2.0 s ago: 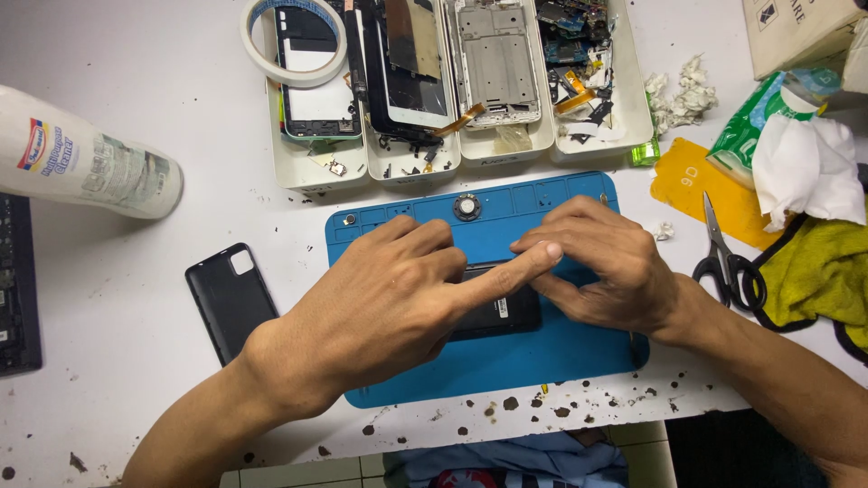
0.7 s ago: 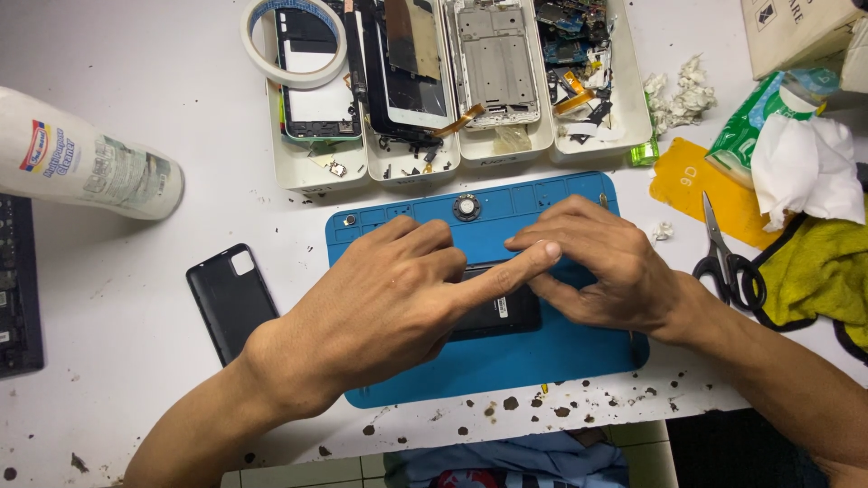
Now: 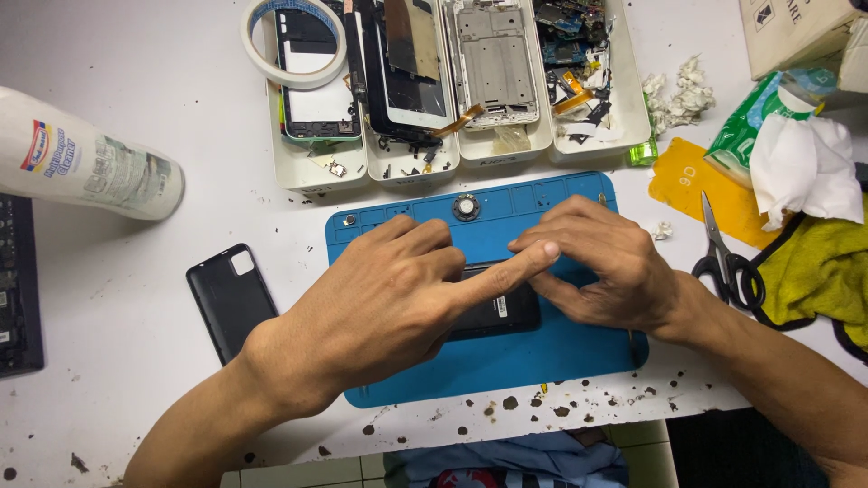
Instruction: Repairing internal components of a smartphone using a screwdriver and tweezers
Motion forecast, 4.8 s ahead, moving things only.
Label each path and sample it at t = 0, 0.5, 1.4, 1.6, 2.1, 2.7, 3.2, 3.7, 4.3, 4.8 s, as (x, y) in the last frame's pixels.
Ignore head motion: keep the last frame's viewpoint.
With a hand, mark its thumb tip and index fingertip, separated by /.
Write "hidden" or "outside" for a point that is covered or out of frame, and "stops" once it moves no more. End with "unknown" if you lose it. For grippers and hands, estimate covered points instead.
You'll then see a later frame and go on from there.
silver precision screwdriver: hidden hidden hidden (542, 237) (547, 237) (543, 240) (532, 267) (539, 258) (547, 251) (542, 250)
left hand: (444, 277)/(546, 246) (445, 284)/(542, 246) (438, 281)/(543, 242) (434, 265)/(553, 240) (345, 310)/(380, 299) (427, 346)/(439, 276) stops

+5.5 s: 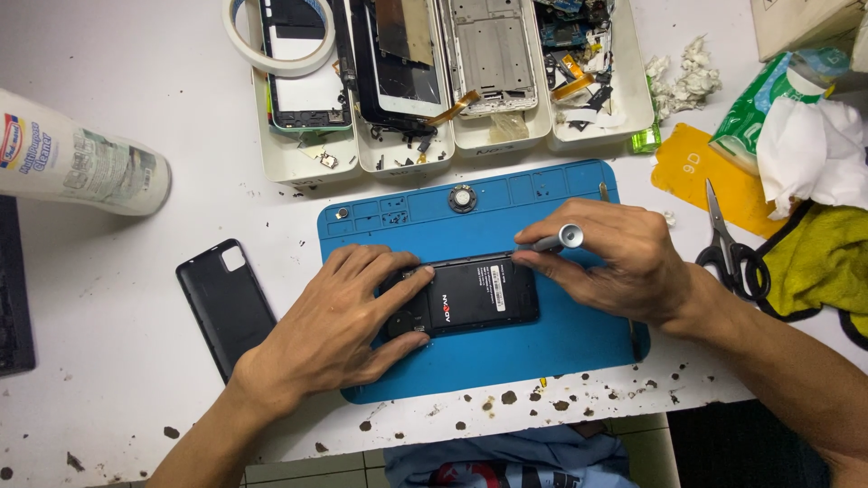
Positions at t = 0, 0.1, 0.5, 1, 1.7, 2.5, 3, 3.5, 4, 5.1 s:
silver precision screwdriver: (553, 241) (551, 241) (554, 230) (584, 192) (522, 211) (568, 203) (564, 209) (562, 209) (559, 219) (542, 247)
left hand: (427, 337)/(429, 272) (427, 336)/(429, 271) (426, 337)/(430, 272) (429, 332)/(429, 267) (471, 272)/(466, 214) (474, 328)/(476, 266) stops
right hand: (518, 260)/(528, 241) (519, 260)/(518, 236) (524, 248)/(528, 222) (563, 209)/(569, 185) (522, 222)/(512, 202) (544, 231)/(543, 210) (533, 234)/(538, 219) (534, 233)/(537, 220) (532, 240)/(534, 224) (516, 262)/(517, 249)

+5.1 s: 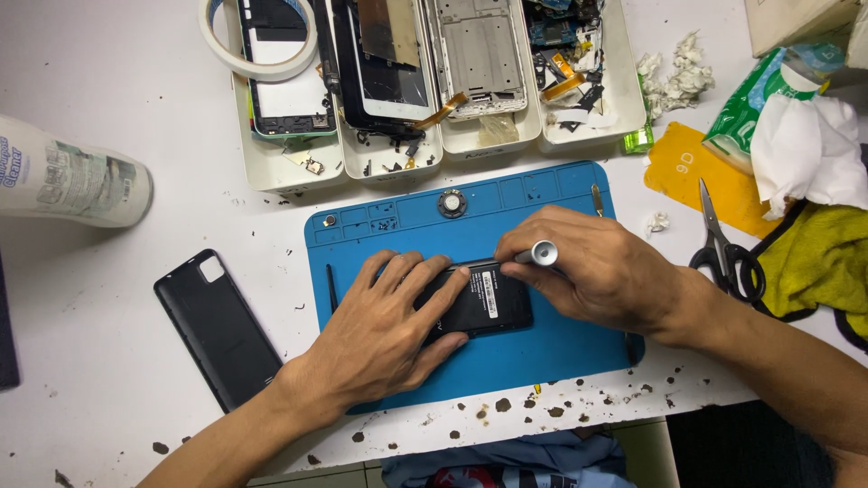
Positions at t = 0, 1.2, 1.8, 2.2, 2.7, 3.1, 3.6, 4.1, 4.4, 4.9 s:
silver precision screwdriver: (530, 255) (531, 243) (530, 251) (536, 238) (559, 224) (566, 228) (563, 233) (559, 232) (554, 247) (547, 249)
right hand: (505, 271)/(506, 257) (510, 263)/(493, 220) (509, 268)/(508, 246) (517, 262)/(504, 204) (530, 244)/(531, 220) (526, 253)/(540, 230) (522, 256)/(537, 231) (518, 256)/(537, 231) (513, 270)/(533, 249) (505, 266)/(525, 252)

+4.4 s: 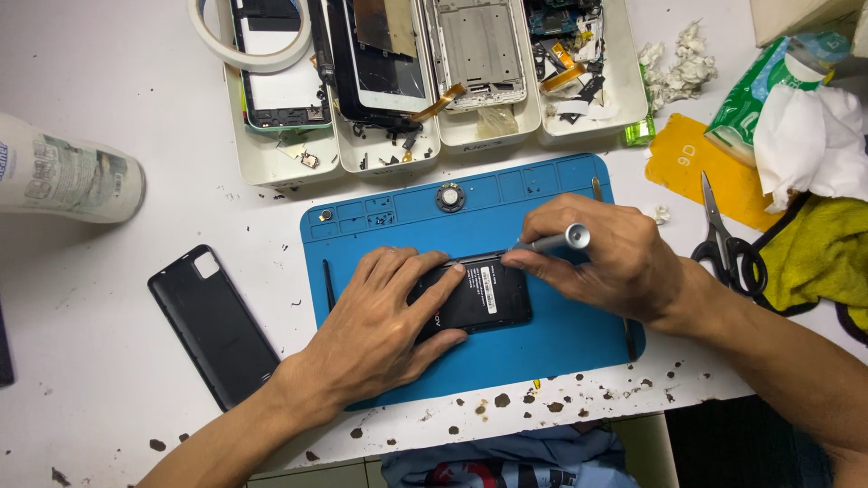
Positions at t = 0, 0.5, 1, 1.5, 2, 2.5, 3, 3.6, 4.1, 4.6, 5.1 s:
silver precision screwdriver: (553, 241) (546, 243) (539, 247) (538, 240) (531, 237) (528, 241) hidden hidden hidden hidden hidden
left hand: (465, 335)/(459, 270) (465, 336)/(459, 270) (465, 336)/(459, 270) (466, 335)/(460, 271) (465, 336)/(459, 270) (462, 324)/(474, 247) (447, 248)/(535, 232) (441, 268)/(538, 238) (434, 270)/(536, 236) (431, 271)/(533, 235) (423, 272)/(534, 233)
right hand: (512, 264)/(533, 243) (504, 261)/(524, 247) (495, 265)/(517, 254) (502, 267)/(499, 232) (505, 256)/(511, 243) (509, 260)/(504, 241) (509, 258)/(506, 243) (505, 255)/(509, 241) (506, 255)/(518, 247) (508, 262)/(502, 240) (504, 253)/(517, 246)

